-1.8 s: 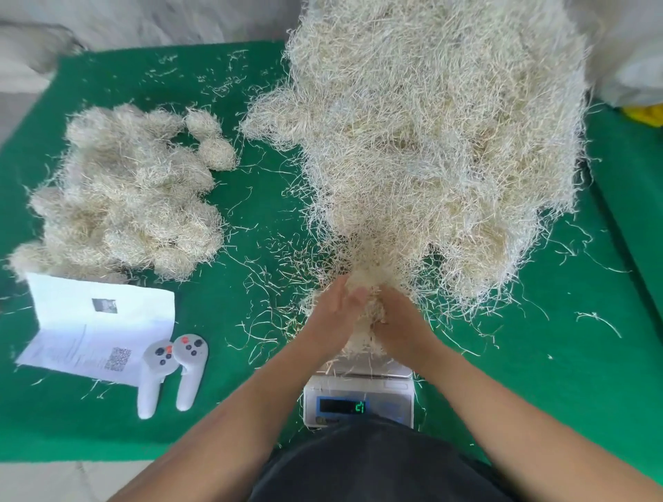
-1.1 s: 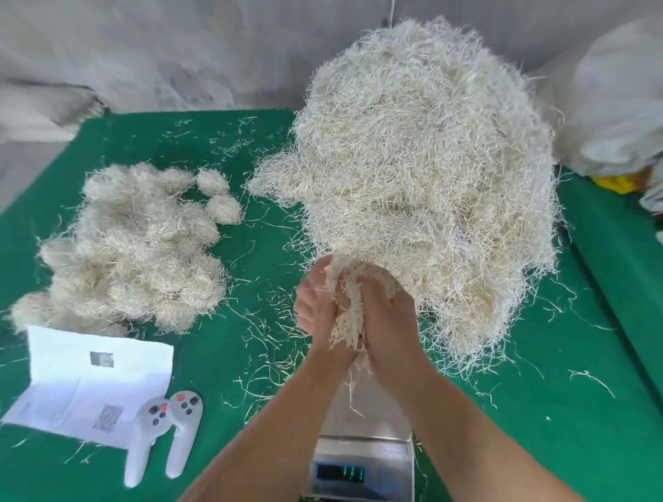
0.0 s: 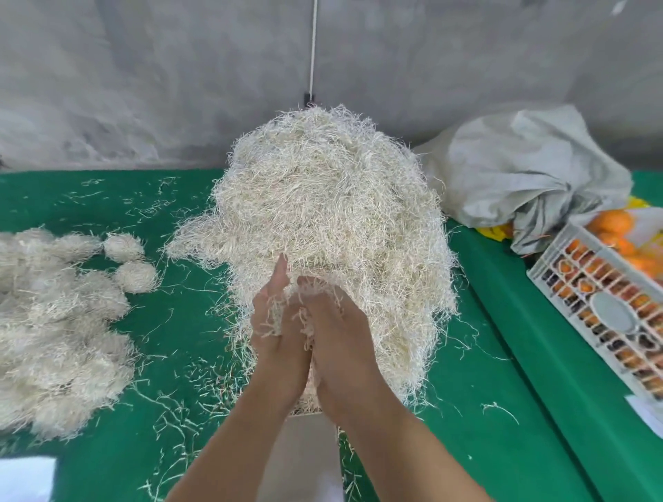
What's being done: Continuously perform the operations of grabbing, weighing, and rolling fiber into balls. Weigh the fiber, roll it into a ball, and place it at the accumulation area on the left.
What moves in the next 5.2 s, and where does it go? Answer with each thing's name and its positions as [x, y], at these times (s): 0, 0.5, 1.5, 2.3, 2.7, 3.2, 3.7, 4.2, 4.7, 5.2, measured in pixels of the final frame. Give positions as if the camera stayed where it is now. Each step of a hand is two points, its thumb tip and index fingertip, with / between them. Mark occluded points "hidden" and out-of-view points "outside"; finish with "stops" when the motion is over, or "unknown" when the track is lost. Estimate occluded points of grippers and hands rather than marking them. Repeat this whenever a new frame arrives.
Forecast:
ball of pale fiber: [298, 311] [269, 335] [270, 363] [284, 367] [260, 369] [83, 325] hidden hidden hidden hidden
ball of pale fiber: hidden hidden hidden hidden hidden hidden hidden hidden [317, 318] [304, 313]
left hand: [288, 294]/[320, 290] [248, 313]/[295, 313] [270, 320]/[295, 334] [274, 322]/[303, 333] [250, 319]/[278, 338] [102, 330]/[85, 307] [124, 308]/[123, 276] [321, 365]/[321, 339] [323, 361]/[289, 315] [307, 334]/[309, 327]
right hand: [304, 295]/[290, 299] [261, 313]/[260, 287] [268, 322]/[259, 333] [277, 316]/[264, 350] [242, 337]/[250, 309] [235, 337]/[236, 320] [279, 349]/[286, 325] [343, 355]/[383, 302] [333, 332]/[338, 311] [313, 356]/[333, 301]

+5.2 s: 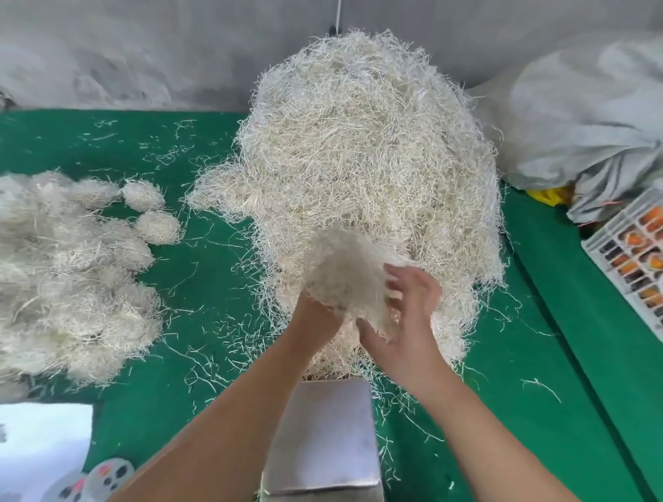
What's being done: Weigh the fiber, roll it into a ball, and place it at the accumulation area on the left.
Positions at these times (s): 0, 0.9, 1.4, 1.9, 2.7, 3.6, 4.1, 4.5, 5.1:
ball of pale fiber: [347, 277] [329, 287] [293, 295] [273, 307] [297, 337] [317, 432] [322, 461] [322, 461] [327, 441]
left hand: [348, 299]/[349, 292] [349, 284]/[366, 295] unknown
right hand: [358, 325]/[387, 267] [352, 278]/[349, 264] [339, 343]/[340, 311] [323, 305]/[319, 308] [311, 354]/[317, 320] [358, 410]/[368, 368] [341, 437]/[352, 381] [350, 444]/[359, 388] [338, 452]/[357, 396]

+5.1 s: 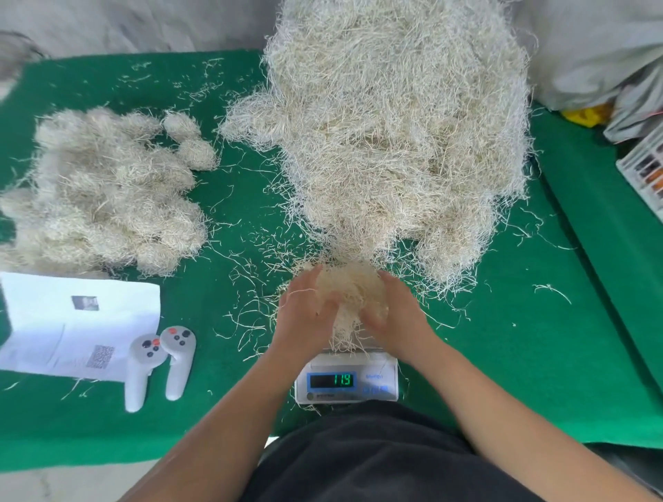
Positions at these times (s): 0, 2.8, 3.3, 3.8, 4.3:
ball of pale fiber: [349, 298] [369, 149] [379, 145] [298, 162] hidden
right hand: [359, 311]/[376, 273] [376, 89]/[378, 82] [379, 84]/[378, 134] [295, 127]/[311, 111] [301, 181]/[313, 164]

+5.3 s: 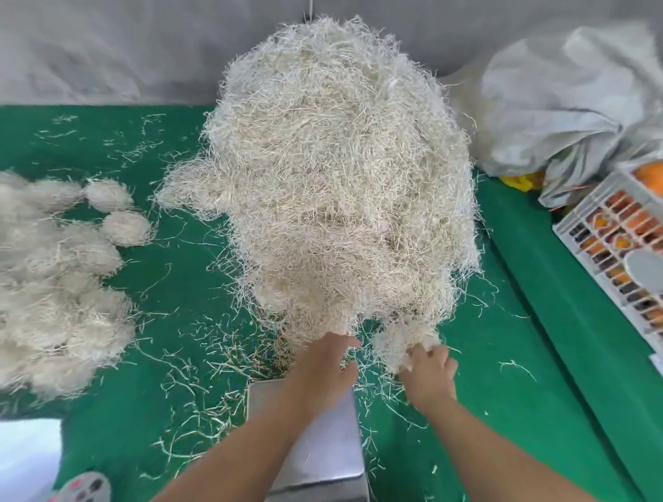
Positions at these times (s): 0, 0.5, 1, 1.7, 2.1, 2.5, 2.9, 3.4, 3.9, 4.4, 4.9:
clump of pale fiber: [406, 342] [365, 343] [314, 373] [307, 402] [315, 402] stops
small tuft of pale fiber: hidden hidden hidden hidden hidden hidden hidden hidden hidden [310, 321] [315, 286]
left hand: [353, 358]/[358, 336] [370, 330]/[359, 317] [285, 356]/[299, 362] [296, 393]/[282, 398] [259, 407]/[251, 368] [295, 415]/[300, 375] [292, 419]/[301, 387] [292, 422]/[299, 393] [262, 374]/[271, 360] [298, 332]/[293, 304] [305, 274]/[311, 287]
right hand: [406, 371]/[413, 351] [371, 363]/[374, 325] [333, 373]/[320, 361] [317, 383]/[322, 388] [322, 398]/[333, 356] [306, 428]/[309, 363] [306, 441]/[309, 368] [305, 439]/[309, 370] [327, 338]/[323, 341] [327, 339]/[320, 310] [324, 305]/[323, 264]

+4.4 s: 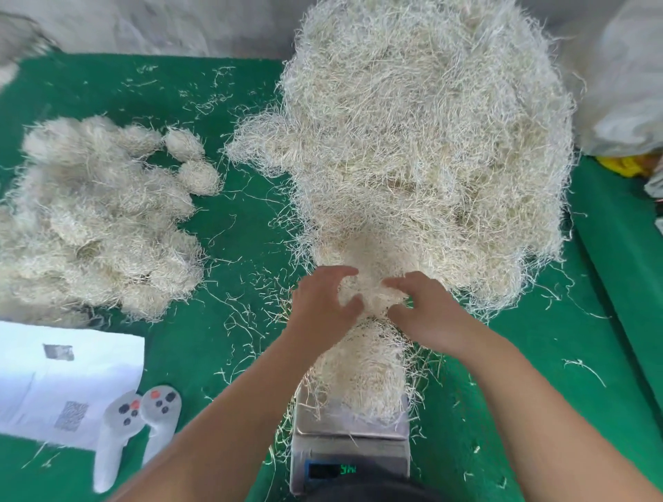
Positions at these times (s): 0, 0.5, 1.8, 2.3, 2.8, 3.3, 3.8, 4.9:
small tuft of pale fiber: [373, 285] [389, 250] [391, 222] [401, 206] [376, 164] [364, 179] [379, 191] [391, 208]
left hand: [361, 293]/[357, 266] [381, 235]/[383, 249] [344, 223]/[356, 219] [344, 216]/[348, 226] [379, 167]/[376, 165] [328, 161]/[312, 178] [292, 169]/[289, 190] [300, 220]/[286, 240]
right hand: [389, 305]/[383, 276] [395, 269]/[398, 228] [431, 196]/[438, 189] [458, 192]/[456, 172] [366, 196]/[381, 143] [404, 197]/[409, 196] [456, 194]/[456, 198] [515, 193]/[505, 190]

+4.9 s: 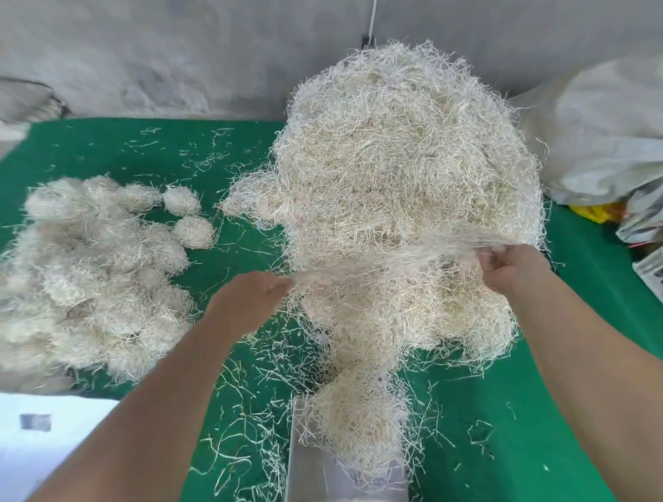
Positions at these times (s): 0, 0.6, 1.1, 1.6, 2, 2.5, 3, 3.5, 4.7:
clump of pale fiber: [358, 424] [358, 424] [358, 424] [358, 424] [358, 424] [358, 424] [358, 424] [358, 424] [350, 290]
small tuft of pale fiber: [378, 264] [292, 246] [292, 283] [308, 287] [375, 333] [359, 394] [353, 433] hidden hidden
left hand: [290, 279]/[277, 297] [291, 244]/[290, 227] [264, 251]/[262, 273] [303, 277]/[308, 269] [352, 347]/[347, 339] [363, 433]/[345, 385] [321, 420]/[310, 374] [355, 443]/[360, 415] [346, 288]/[348, 263]
right hand: [493, 247]/[484, 243] [434, 265]/[458, 209] [422, 279]/[415, 275] [443, 252]/[465, 220] [411, 337]/[405, 333] [368, 428]/[374, 412] [382, 457]/[387, 382] outside/[369, 401] [365, 308]/[341, 289]

